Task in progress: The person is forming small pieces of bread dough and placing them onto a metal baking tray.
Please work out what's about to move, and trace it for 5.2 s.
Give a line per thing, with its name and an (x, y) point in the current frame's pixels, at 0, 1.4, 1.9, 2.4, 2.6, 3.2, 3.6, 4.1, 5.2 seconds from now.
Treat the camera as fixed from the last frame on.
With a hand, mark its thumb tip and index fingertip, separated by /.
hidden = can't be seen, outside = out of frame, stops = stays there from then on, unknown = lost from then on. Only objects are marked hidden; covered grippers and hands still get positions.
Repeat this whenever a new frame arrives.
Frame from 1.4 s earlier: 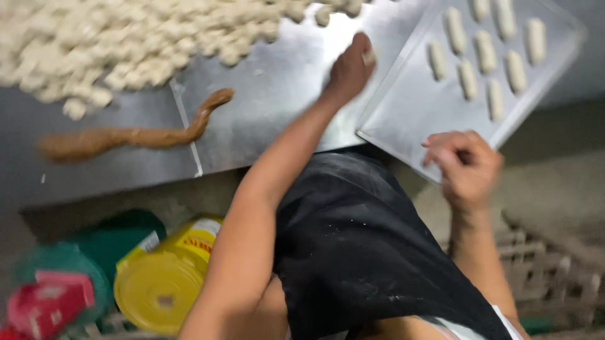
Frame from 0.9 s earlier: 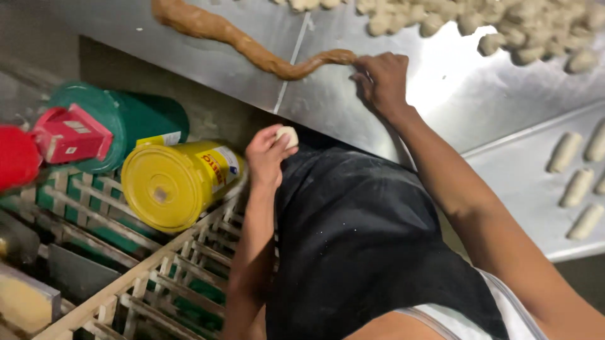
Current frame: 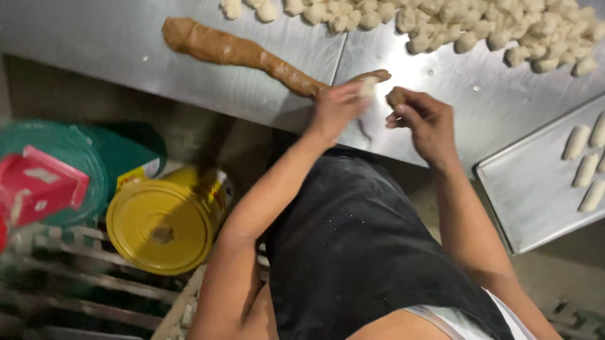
white dough piece: (367, 87) hidden hidden (436, 113) (440, 120) (433, 114) hidden hidden (550, 145)
left hand: (363, 99)/(364, 86) (412, 116)/(420, 103) (404, 112)/(403, 109) (433, 111)/(429, 100) (433, 117)/(435, 105) (423, 113)/(432, 105) (406, 123)/(405, 108) (334, 124)/(326, 119) (382, 125)/(377, 123)
right hand: (399, 105)/(396, 94) (442, 78)/(466, 54) (418, 93)/(441, 64) (439, 113)/(447, 103) (438, 119)/(448, 107) (435, 120)/(440, 113) (419, 142)/(429, 120) (441, 57)/(491, 35) (537, 154)/(550, 149)

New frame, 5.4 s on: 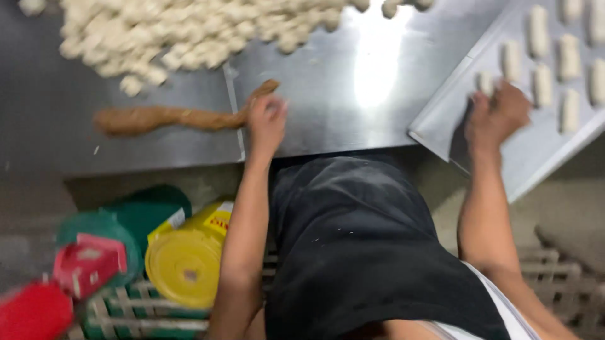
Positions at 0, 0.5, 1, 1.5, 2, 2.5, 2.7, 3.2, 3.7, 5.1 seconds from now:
white dough piece: hidden (326, 85) (250, 181) (224, 164) (289, 100) (225, 127) (233, 125) (317, 102) (338, 104) (333, 109)
long brown filling rope: (184, 117) (184, 117) (144, 150) (70, 178) (70, 178) (145, 143) (160, 132) (187, 123) stops
left hand: (285, 104)/(280, 98) (321, 86)/(312, 73) (230, 198)/(227, 177) (203, 178)/(200, 167) (269, 121)/(269, 102) (212, 142)/(209, 129) (211, 144)/(206, 129) (305, 109)/(301, 99) (331, 111)/(327, 108) (320, 109)/(319, 104)
right hand: (480, 99)/(499, 83) (408, 102)/(413, 91) (249, 117)/(238, 108) (260, 93)/(258, 87) (268, 115)/(272, 108) (245, 109)/(239, 106) (238, 121)/(229, 113) (307, 109)/(307, 103) (334, 107)/(337, 103) (320, 110)/(323, 101)

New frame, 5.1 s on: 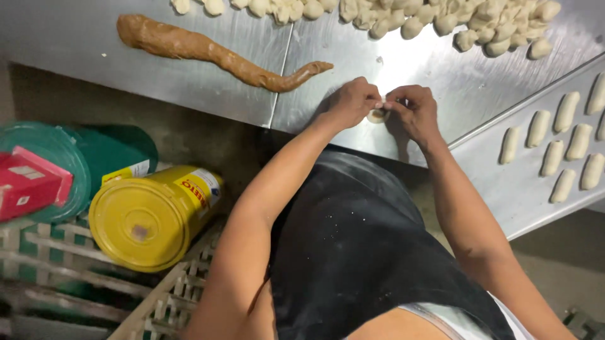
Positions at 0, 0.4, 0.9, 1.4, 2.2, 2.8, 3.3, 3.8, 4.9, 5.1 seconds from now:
white dough piece: (378, 110) (382, 113) (382, 115) (385, 120) (389, 127) (505, 150) (483, 165) stops
white dough piece: hidden hidden hidden hidden hidden hidden hidden (372, 57) (243, 100) (264, 97)
left hand: (380, 104)/(381, 99) (381, 114)/(379, 102) (380, 119)/(380, 105) (368, 123)/(368, 105) (306, 123)/(301, 115) (398, 128)/(392, 119) (403, 39)/(401, 34) (378, 64)/(365, 59) (241, 98)/(242, 90) (261, 92)/(265, 88)
right hand: (384, 105)/(390, 99) (386, 114)/(393, 100) (389, 119)/(389, 105) (383, 138)/(387, 117) (388, 132)/(401, 117) (513, 156)/(522, 149) (515, 163)/(529, 157) (450, 132)/(456, 122) (344, 79)/(347, 67) (326, 77)/(322, 58)

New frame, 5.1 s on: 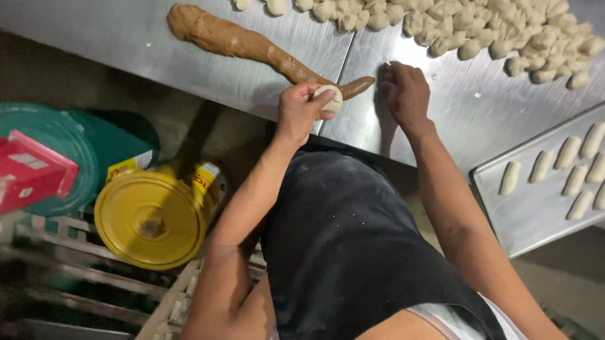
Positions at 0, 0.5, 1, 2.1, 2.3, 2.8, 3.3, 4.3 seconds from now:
white dough piece: (328, 98) (363, 98) (437, 129) (434, 135) (437, 134) (444, 130) (457, 127) hidden
left hand: (327, 93)/(329, 89) (361, 109)/(361, 94) (429, 122)/(426, 116) (390, 139)/(392, 128) (391, 139)/(390, 132) (435, 120)/(434, 113) (430, 127)/(436, 111) (348, 123)/(341, 114)
right hand: (388, 84)/(389, 65) (401, 128)/(400, 112) (437, 125)/(438, 121) (422, 96)/(449, 67) (420, 103)/(451, 76) (437, 122)/(445, 116) (440, 125)/(447, 114) (411, 134)/(450, 107)

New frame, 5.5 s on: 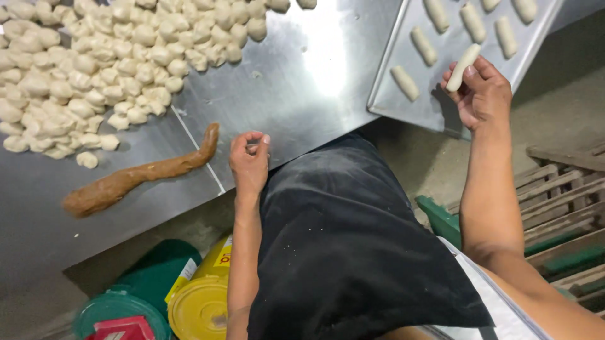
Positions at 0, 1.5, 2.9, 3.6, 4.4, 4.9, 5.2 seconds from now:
white dough piece: (462, 67) (443, 74) stops
white dough piece: hidden (165, 163) (229, 147) (253, 124) (249, 136) (247, 144) (248, 135)
left hand: (265, 139)/(258, 137) (155, 182)/(153, 177) (215, 157)/(216, 144) (249, 139)/(242, 127) (211, 172)/(205, 167) (235, 142)/(234, 140) (238, 144)/(230, 137)
right hand: (466, 68)/(464, 57) (247, 116)/(244, 110) (209, 155)/(204, 143) (246, 129)/(248, 125) (200, 138)/(190, 101) (233, 144)/(230, 138) (246, 142)/(238, 132)

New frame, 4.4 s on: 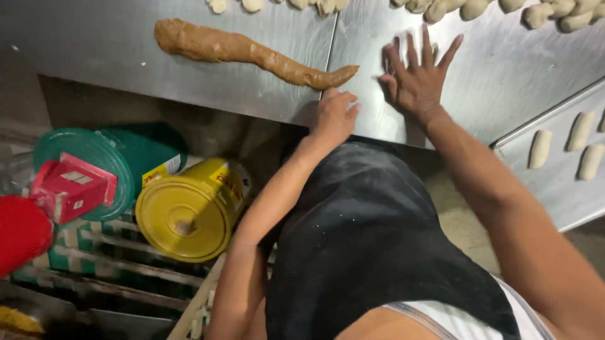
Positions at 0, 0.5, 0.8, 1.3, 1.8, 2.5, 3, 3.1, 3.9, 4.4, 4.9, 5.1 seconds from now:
white dough piece: (400, 103) (393, 108) (399, 101) (403, 109) (392, 113) (433, 97) (551, 159) (569, 175) (599, 197) stops
white dough piece: hidden hidden hidden hidden hidden hidden hidden hidden hidden (427, 119) (276, 143) (250, 138)
long brown filling rope: (257, 55) (257, 55) (257, 55) (257, 55) (257, 55) (257, 55) (257, 55) (257, 55) (257, 55) (257, 55) (234, 49) (230, 53)
left hand: (360, 111)/(357, 102) (396, 100)/(395, 97) (395, 103)/(397, 92) (397, 109)/(402, 97) (389, 115)/(392, 100) (344, 116)/(338, 110) (410, 116)/(404, 109) (416, 117)/(409, 111) (438, 42)/(443, 29) (432, 119)/(423, 110) (280, 143)/(274, 133) (249, 139)/(246, 127)
right hand: (383, 74)/(406, 34) (405, 101)/(406, 94) (410, 107)/(412, 93) (409, 112)/(407, 103) (400, 132)/(405, 111) (411, 108)/(434, 79) (574, 165)/(566, 147) (595, 185)/(590, 167) outside (511, 113)/(521, 102) (323, 90)/(315, 81) (319, 92)/(310, 85)

